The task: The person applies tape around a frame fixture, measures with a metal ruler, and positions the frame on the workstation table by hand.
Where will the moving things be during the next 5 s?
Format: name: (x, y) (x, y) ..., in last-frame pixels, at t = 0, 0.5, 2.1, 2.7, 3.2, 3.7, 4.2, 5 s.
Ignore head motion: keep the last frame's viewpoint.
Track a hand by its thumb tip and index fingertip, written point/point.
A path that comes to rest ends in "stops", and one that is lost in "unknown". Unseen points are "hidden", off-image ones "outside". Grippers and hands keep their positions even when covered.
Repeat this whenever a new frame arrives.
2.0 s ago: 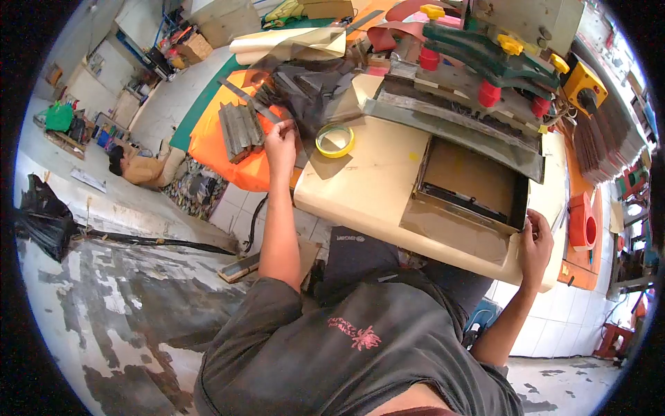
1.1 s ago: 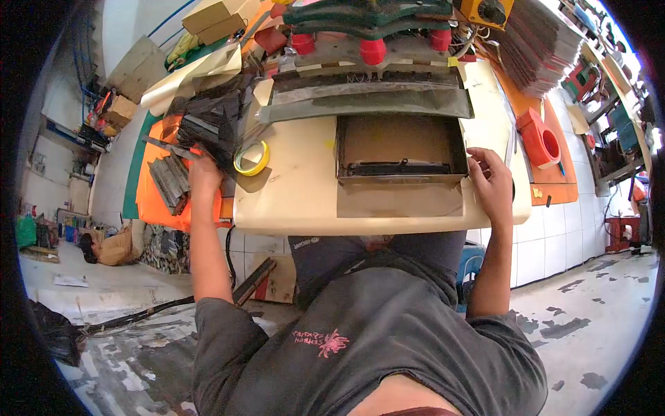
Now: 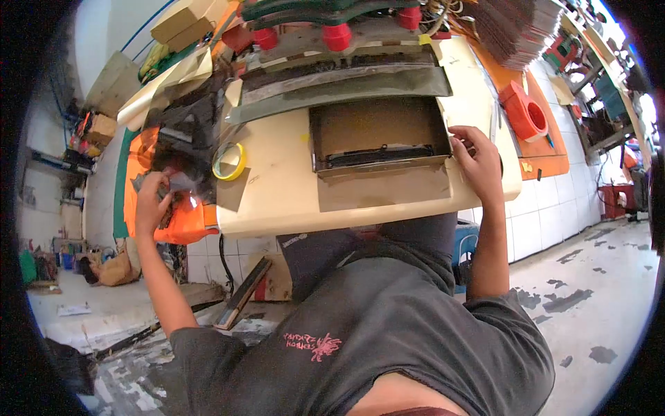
long steel ruler: hidden hidden (150, 323) (183, 300) (277, 219) (319, 214) (309, 266) (314, 264)
left hand: (169, 191)/(163, 183) (123, 187)/(123, 180) unknown
right hand: (455, 140)/(453, 130) (454, 141)/(453, 132) (453, 141)/(453, 132) (467, 133)/(461, 125) (419, 202)/(411, 189) (309, 300)/(302, 292) (302, 287)/(302, 300) (305, 276)/(303, 279)

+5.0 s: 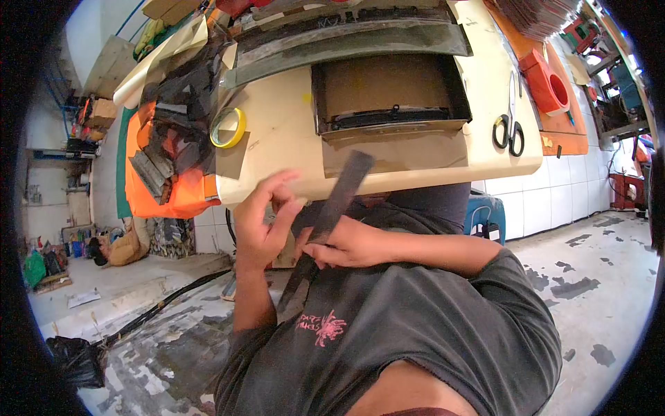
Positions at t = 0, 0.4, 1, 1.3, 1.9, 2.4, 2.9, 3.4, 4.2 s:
long steel ruler: (319, 235) (339, 198) (284, 288) (284, 289) (315, 289) (326, 289) stops
left hand: (294, 199)/(288, 169) (358, 309)/(364, 284) (285, 334)/(287, 309) (282, 329)/(292, 309) (315, 201)/(307, 170) (326, 194)/(321, 166) stops
right hand: (309, 249)/(307, 252) (327, 200)/(308, 205) (300, 242)/(281, 258) (287, 246)/(285, 266) (311, 253)/(309, 273) (320, 251)/(321, 267) stops

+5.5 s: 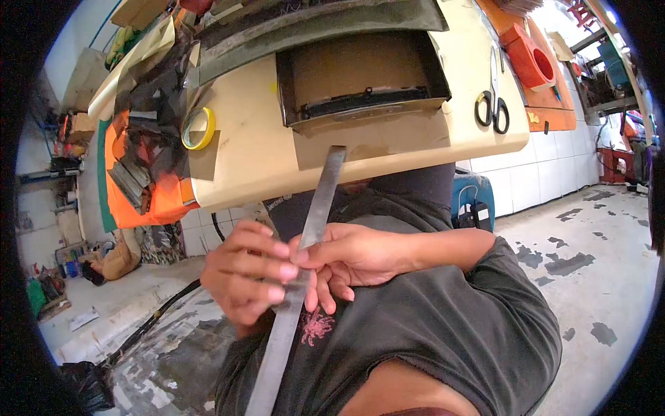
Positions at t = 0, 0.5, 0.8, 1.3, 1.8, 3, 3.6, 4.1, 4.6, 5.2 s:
long steel ruler: (296, 283) (292, 264) (295, 229) (249, 219) (194, 228) (149, 144) (140, 141) (146, 142) stops
left hand: (271, 296)/(278, 287) (262, 293)/(258, 277) (260, 284)/(275, 224) (171, 218)/(192, 201) (142, 194)/(155, 194) (141, 119)/(133, 117) (142, 124)/(126, 125) (244, 116)/(230, 96) (275, 119)/(267, 86) (288, 119)/(271, 86)
right hand: (296, 254)/(286, 277) (317, 229)/(293, 243) (333, 205)/(304, 206) (341, 284)/(327, 278) (422, 191)/(412, 186) (468, 97)/(464, 94) (465, 99)/(463, 96) (465, 101)/(463, 96) (468, 75)/(462, 56) (443, 73)/(438, 52)

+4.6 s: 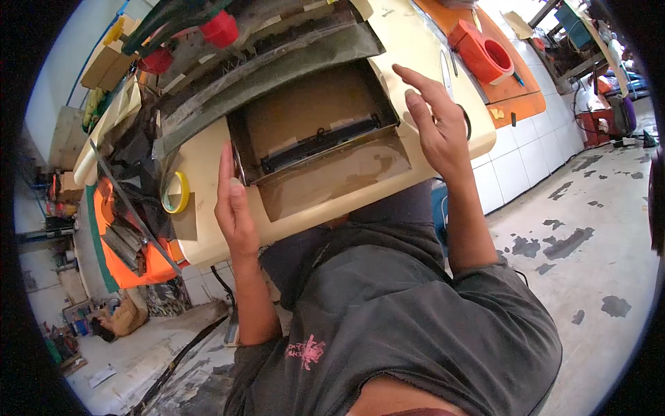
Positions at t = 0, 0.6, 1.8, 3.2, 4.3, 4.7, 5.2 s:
rectangular metal frame with tinted sheet: (313, 122) (311, 123) (312, 121) (281, 127) stops
left hand: (236, 181)/(224, 148) (248, 177)/(227, 147) (297, 219)/(295, 200) (220, 207)/(220, 202) (224, 211)/(223, 204) (229, 212)/(225, 204) (231, 215)/(226, 203)
right hand: (411, 95)/(402, 75) (387, 99)/(380, 75) (379, 181)/(374, 163) (333, 222)/(328, 208) (365, 144)/(354, 113) stops

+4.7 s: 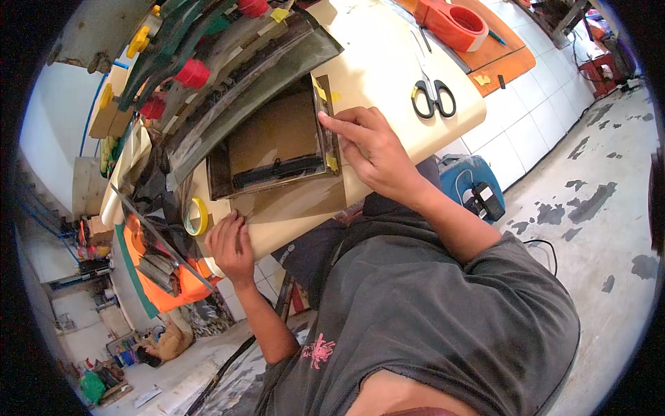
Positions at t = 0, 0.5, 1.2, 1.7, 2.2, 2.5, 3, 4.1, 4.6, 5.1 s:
left hand: (243, 227)/(238, 219) (245, 228)/(239, 219) (248, 232)/(242, 216) (258, 230)/(247, 218) (244, 221)/(231, 211) (248, 222)/(236, 211) (251, 224)/(238, 210) (296, 224)/(288, 206) (293, 221)/(288, 206) (290, 218)/(288, 209)
right hand: (347, 141)/(325, 117) (345, 139)/(324, 115) (345, 140)/(329, 110) (333, 147)/(334, 99) (341, 183)/(343, 122) (341, 182)/(339, 128) (351, 157)/(340, 129) (358, 140)/(344, 122) (344, 88)/(334, 73) (333, 86)/(328, 72)

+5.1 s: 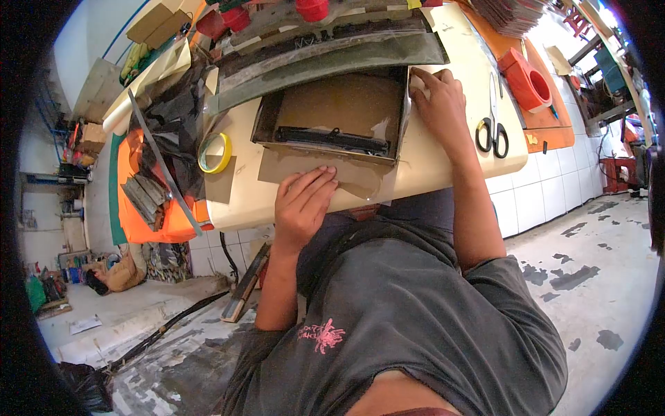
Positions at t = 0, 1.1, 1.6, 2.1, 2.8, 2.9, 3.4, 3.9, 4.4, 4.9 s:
rectangular metal frame with tinted sheet: (332, 115) (331, 115) (333, 116) (333, 115) (353, 116) (355, 115) stops
left hand: (329, 191)/(332, 181) (332, 191)/(335, 180) (332, 191)/(336, 181) (333, 191)/(336, 182) (370, 192)/(373, 181) (375, 193)/(378, 179) (381, 203)/(383, 188) (290, 187)/(292, 183) stops
right hand: (415, 87)/(415, 73) (416, 77)/(418, 76) (414, 82)/(412, 74) (413, 78)/(413, 77) (414, 65)/(427, 69) (415, 65)/(428, 69) (448, 87)/(444, 80) (382, 166)/(379, 137) (368, 163)/(368, 151) (366, 162)/(367, 151)

